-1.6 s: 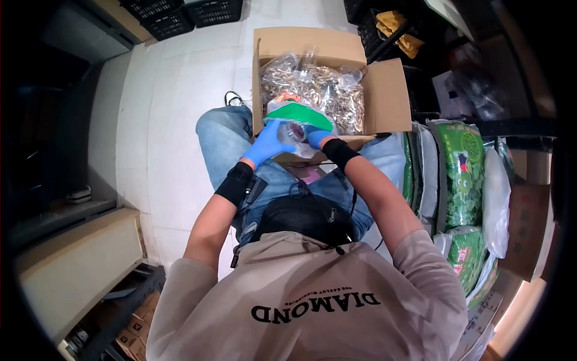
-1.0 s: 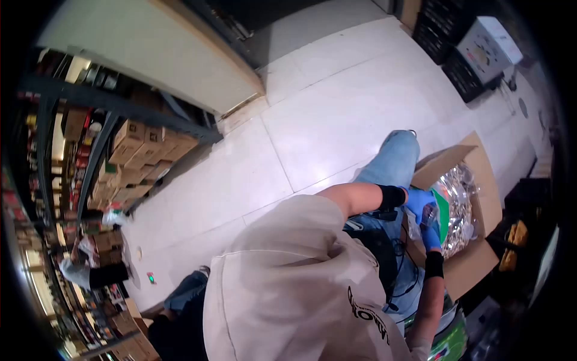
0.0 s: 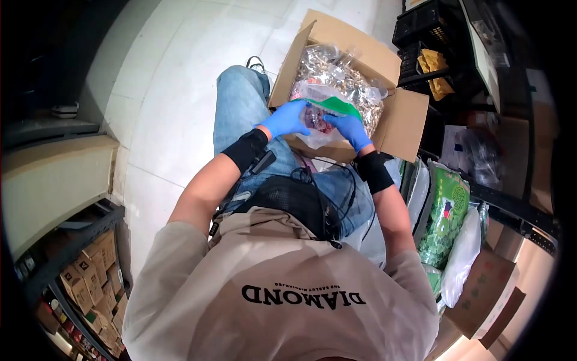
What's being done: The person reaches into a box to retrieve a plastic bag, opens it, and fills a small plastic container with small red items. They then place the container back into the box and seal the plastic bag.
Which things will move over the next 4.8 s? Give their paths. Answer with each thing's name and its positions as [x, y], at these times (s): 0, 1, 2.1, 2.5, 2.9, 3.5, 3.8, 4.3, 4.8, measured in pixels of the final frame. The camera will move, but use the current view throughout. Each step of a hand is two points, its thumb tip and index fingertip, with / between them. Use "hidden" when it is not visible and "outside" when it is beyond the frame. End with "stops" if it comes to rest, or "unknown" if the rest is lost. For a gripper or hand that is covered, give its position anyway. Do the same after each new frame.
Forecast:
right hand: [323, 116]/[325, 111] [331, 114]/[329, 112] [323, 122]/[322, 114] [324, 115]/[324, 106] [325, 114]/[324, 112] [306, 124]/[304, 114] [306, 125]/[304, 114] [307, 122]/[308, 112] [324, 109]/[320, 106]

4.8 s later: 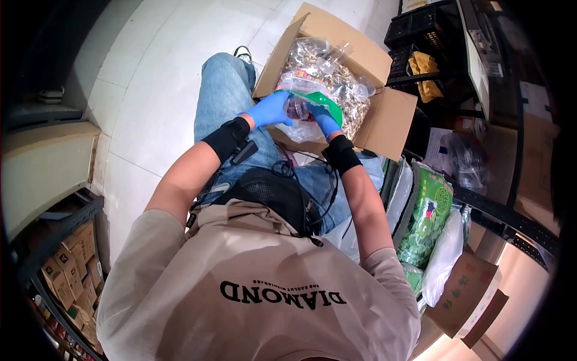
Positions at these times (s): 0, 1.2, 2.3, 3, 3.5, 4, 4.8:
green-topped plastic bag of red items: [309, 106] [309, 105] [316, 95] [316, 98] [322, 95] [318, 101] [312, 98]
left hand: [292, 121]/[291, 96] [292, 121]/[289, 94] [297, 121]/[302, 93] [298, 118]/[298, 92] [303, 108]/[307, 96] [298, 119]/[298, 95] [294, 121]/[296, 94]
right hand: [309, 102]/[306, 99] [298, 116]/[304, 106] [323, 101]/[324, 78] [322, 123]/[323, 120] [318, 139]/[327, 108] [330, 152]/[345, 157] [315, 109]/[307, 98]

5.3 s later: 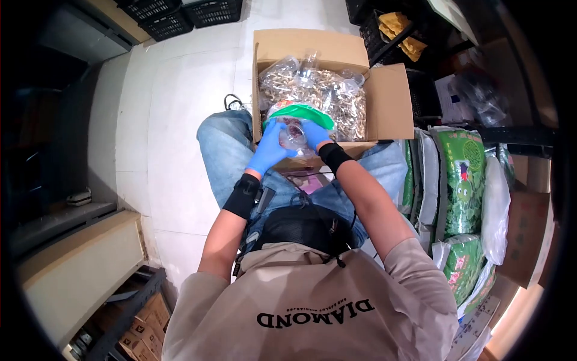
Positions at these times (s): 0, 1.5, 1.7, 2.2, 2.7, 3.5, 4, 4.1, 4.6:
right hand: [299, 132]/[299, 124] [300, 136]/[295, 126] [299, 137]/[296, 131] [298, 140]/[296, 135] [299, 134]/[298, 127] [299, 131]/[295, 124] [301, 138]/[293, 130] [300, 139]/[291, 128] [306, 128]/[298, 125]

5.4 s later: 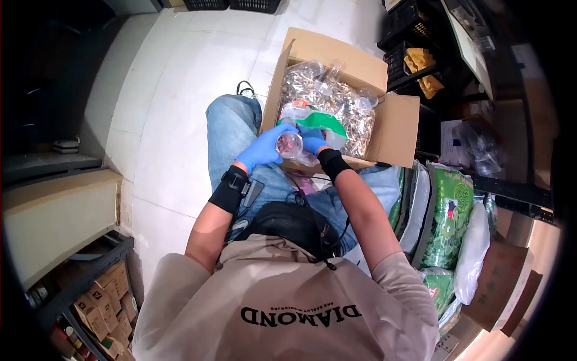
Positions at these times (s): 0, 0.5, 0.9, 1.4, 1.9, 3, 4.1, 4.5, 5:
clear plastic cup: [288, 145] [288, 149] [291, 146] [292, 143] [293, 139] [294, 142] [293, 145] [292, 151] [295, 157]
left hand: [285, 155]/[297, 133] [283, 158]/[297, 136] [284, 156]/[296, 130] [287, 158]/[295, 126] [289, 154]/[294, 120] [287, 153]/[293, 118] [287, 154]/[295, 122] [294, 160]/[299, 136] [296, 164]/[301, 141]
right hand: [294, 130]/[294, 126] [297, 136]/[298, 137] [296, 134]/[296, 120] [296, 133]/[295, 126] [307, 133]/[307, 130] [306, 135]/[302, 134] [308, 127]/[307, 128] [306, 136]/[306, 136] [303, 138]/[303, 134]

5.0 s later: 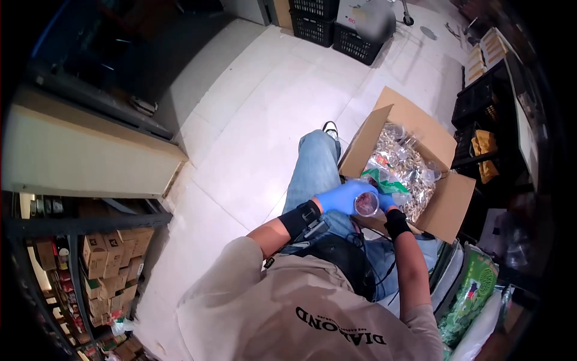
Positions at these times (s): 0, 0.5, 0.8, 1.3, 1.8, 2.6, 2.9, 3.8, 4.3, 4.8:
left hand: [365, 209]/[375, 192] [356, 209]/[374, 194] [357, 211]/[375, 192] [356, 212]/[374, 190] [359, 209]/[374, 187] [357, 205]/[368, 183] [358, 207]/[370, 180] [365, 208]/[376, 189] [364, 210]/[377, 189] [358, 207]/[370, 187]
right hand: [371, 191]/[371, 187] [369, 190]/[369, 183] [369, 192]/[369, 186] [368, 194]/[367, 189] [384, 179]/[380, 175] [377, 196]/[376, 190] [372, 201]/[371, 189] [376, 182]/[378, 180] [372, 178]/[372, 176] [370, 174]/[373, 166]

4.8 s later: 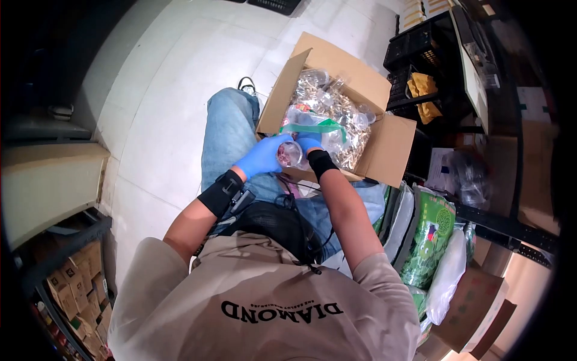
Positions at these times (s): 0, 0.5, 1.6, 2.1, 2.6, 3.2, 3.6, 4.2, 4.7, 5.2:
right hand: [294, 126]/[296, 117] [299, 128]/[298, 120] [307, 139]/[304, 135] [314, 145]/[309, 136] [300, 156]/[293, 146] [293, 132]/[295, 131] [304, 133]/[306, 128] [310, 137]/[311, 135] [311, 139]/[310, 137] [297, 143]/[297, 136]

